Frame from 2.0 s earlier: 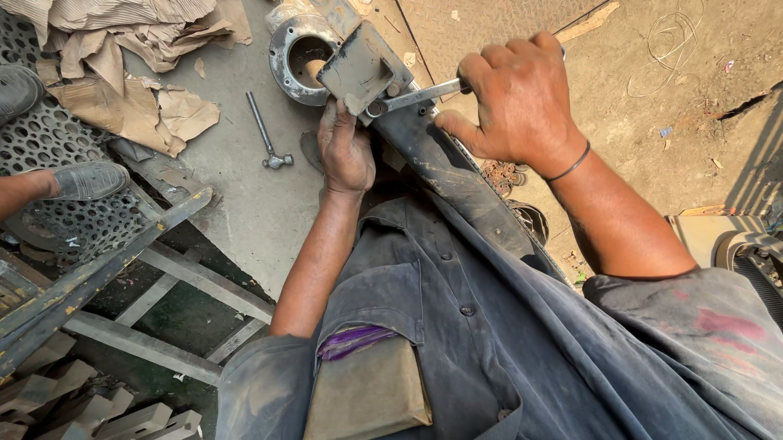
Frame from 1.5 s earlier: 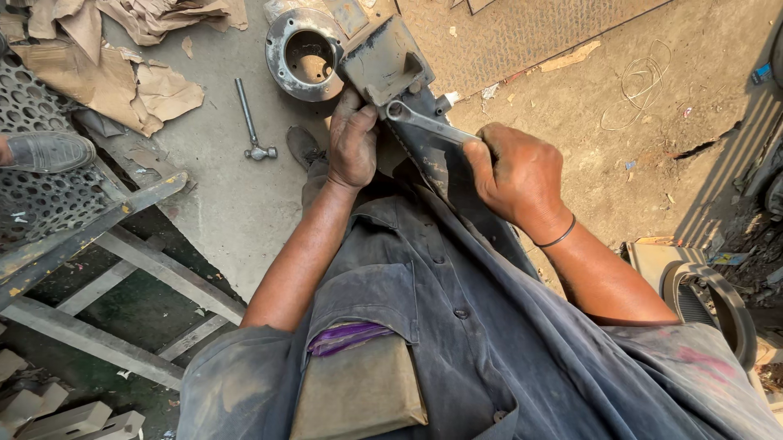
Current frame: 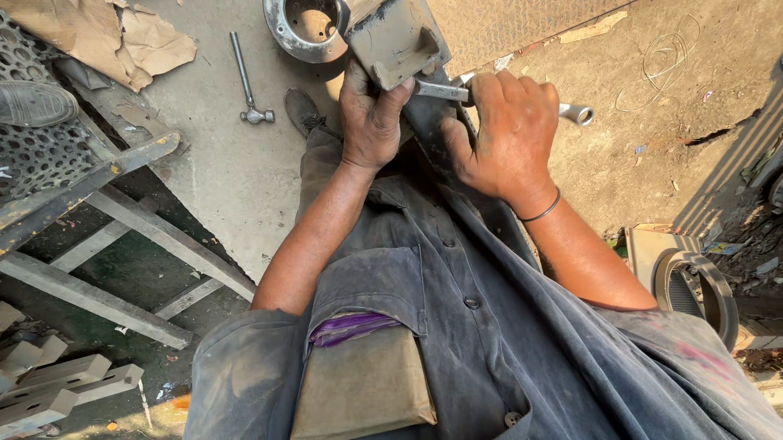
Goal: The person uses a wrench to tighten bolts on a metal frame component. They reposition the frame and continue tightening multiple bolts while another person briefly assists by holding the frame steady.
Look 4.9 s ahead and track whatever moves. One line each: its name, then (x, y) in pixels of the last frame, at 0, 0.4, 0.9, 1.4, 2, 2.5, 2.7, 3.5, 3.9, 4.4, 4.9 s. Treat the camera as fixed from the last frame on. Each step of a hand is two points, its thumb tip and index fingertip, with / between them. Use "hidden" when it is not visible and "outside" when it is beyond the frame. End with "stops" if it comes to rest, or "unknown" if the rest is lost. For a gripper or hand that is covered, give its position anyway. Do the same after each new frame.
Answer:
silver double-ended ring wrench: (492, 99) (496, 108) (504, 78) (479, 131) (506, 88) (495, 102) (485, 116) (508, 62) (504, 77) (480, 120) (488, 44)
right hand: (447, 124)/(473, 99) (455, 99)/(475, 103) (445, 97)/(476, 90) (434, 149)/(462, 130) (446, 100)/(474, 95) (445, 134)/(467, 104) (438, 136)/(461, 106) (449, 109)/(473, 90) (451, 123)/(472, 88) (433, 143)/(456, 92) (453, 59)/(467, 61)

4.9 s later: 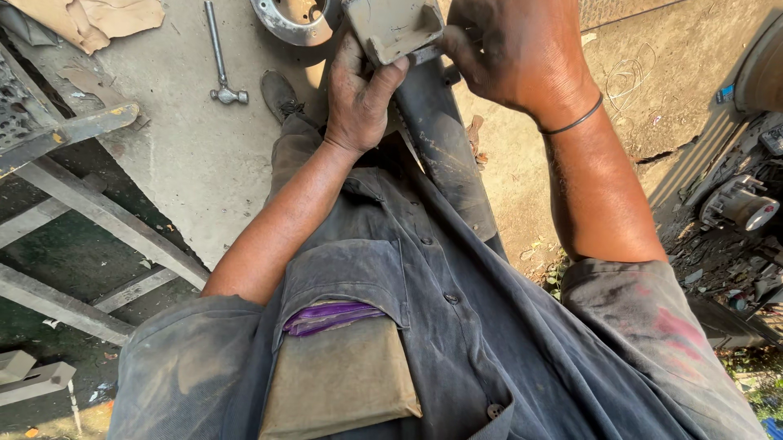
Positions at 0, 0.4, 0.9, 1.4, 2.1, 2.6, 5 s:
silver double-ended ring wrench: (489, 27) (499, 56) (480, 103) (521, 37) (526, 65) (533, 36) (463, 94)
left hand: (402, 64)/(394, 29) (395, 67)/(389, 34) (400, 73)/(391, 39) (399, 73)/(399, 38) (390, 61)/(392, 40) (406, 57)/(404, 15) (404, 6)/(403, 16)
right hand: (452, 40)/(467, 43) (452, 80)/(464, 70) (432, 114)/(449, 88) (448, 66)/(467, 51) (461, 103)/(493, 66) (472, 51)/(487, 53) (407, 102)/(427, 60)

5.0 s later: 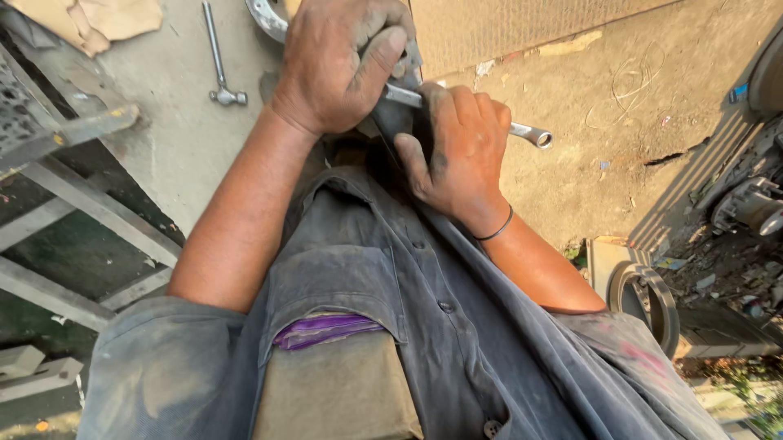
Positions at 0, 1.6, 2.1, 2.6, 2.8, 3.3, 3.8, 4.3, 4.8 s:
silver double-ended ring wrench: (459, 114) hidden (472, 91) (455, 113) (466, 93) (480, 67) (462, 107) (463, 38) (459, 55)

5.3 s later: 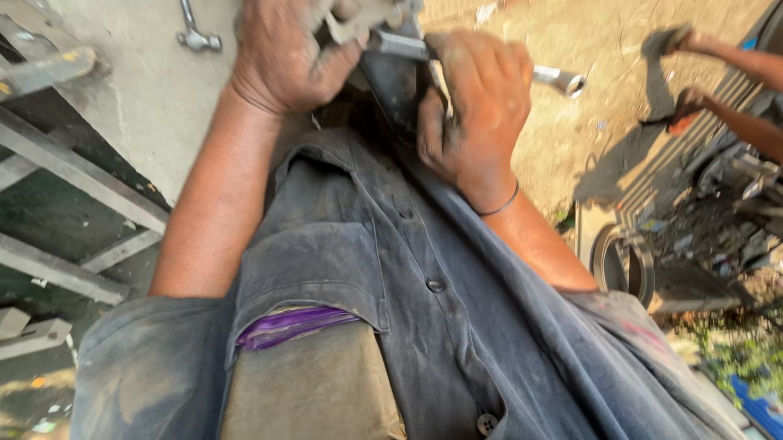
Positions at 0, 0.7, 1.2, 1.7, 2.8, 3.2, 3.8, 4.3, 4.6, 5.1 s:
silver double-ended ring wrench: (471, 61) (474, 1) (474, 18) (473, 36) outside (514, 20) (506, 54) (499, 69) (547, 14) (452, 91)
left hand: (364, 38)/(340, 14) (358, 44)/(340, 34) (389, 37)/(376, 7) (377, 41)/(353, 19) (395, 29)/outside (391, 31)/outside (404, 29)/outside (380, 47)/outside (370, 53)/outside (371, 28)/outside
right hand: (440, 92)/(433, 42) (426, 21)/(435, 18) (420, 24)/(413, 16) (429, 80)/(411, 34) (452, 3)/(462, 4) (456, 5)/(469, 8) (465, 36)/(469, 40) (455, 51)/(468, 49) (502, 18)/(511, 28) (395, 103)/(391, 6)

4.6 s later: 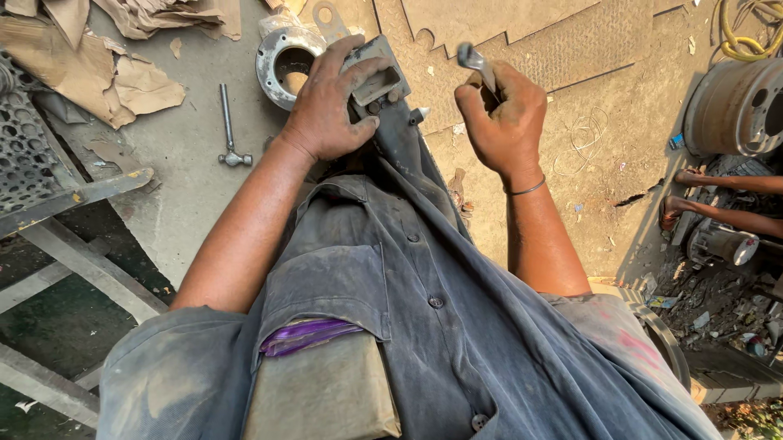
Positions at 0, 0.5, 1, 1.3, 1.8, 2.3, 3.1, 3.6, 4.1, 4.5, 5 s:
silver double-ended ring wrench: (492, 86) (434, 143) (438, 141) (415, 106) (430, 71) (435, 103) (435, 109) (432, 108) (431, 88) (430, 95) (439, 74)
left hand: (373, 122)/(382, 57) (373, 105)/(369, 47) (376, 102)/(369, 40) (377, 78)/(370, 16) (377, 40)/outside (378, 52)/outside (374, 60)/(369, 4) (371, 59)/(364, 1) (371, 39)/outside (369, 47)/outside (358, 33)/(344, 4)
right hand: (462, 89)/(470, 97) (392, 154)/(387, 88) (391, 150)/(390, 84) (399, 115)/(386, 50) (396, 86)/(393, 17) (392, 102)/(397, 38) (398, 115)/(393, 46) (396, 112)/(390, 41) (390, 97)/(380, 23) (385, 102)/(380, 35) (398, 60)/(401, 46)

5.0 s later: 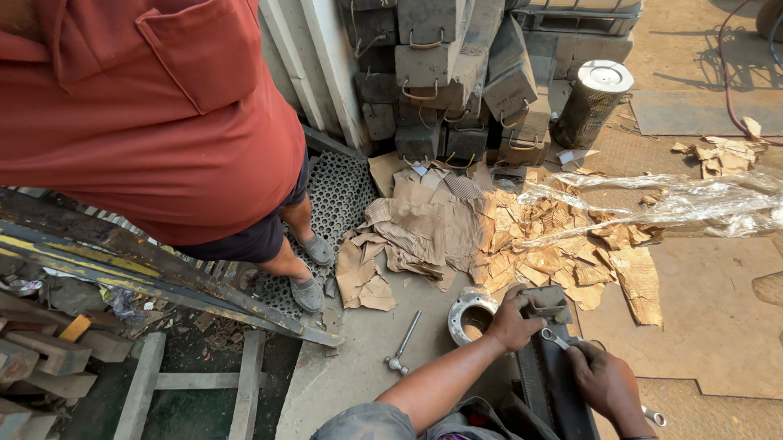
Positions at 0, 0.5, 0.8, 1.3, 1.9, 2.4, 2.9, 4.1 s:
silver double-ended ring wrench: (602, 375) (625, 361) (625, 351) (618, 358) (610, 366) (598, 367) (585, 365) (608, 372)
left hand: (545, 325)/(541, 308) (551, 329)/(543, 316) (547, 328)/(542, 320) (546, 323)/(519, 305) (545, 327)/(551, 321) (545, 316)/(550, 314) (534, 319)/(537, 308) (542, 333)/(538, 323)
right hand: (571, 350)/(574, 345) (580, 337)/(583, 341) (570, 333)/(579, 333) (571, 336)/(580, 338) (568, 359)/(589, 363) (565, 371)/(583, 361) (564, 345)/(573, 358) (580, 348)/(591, 362)

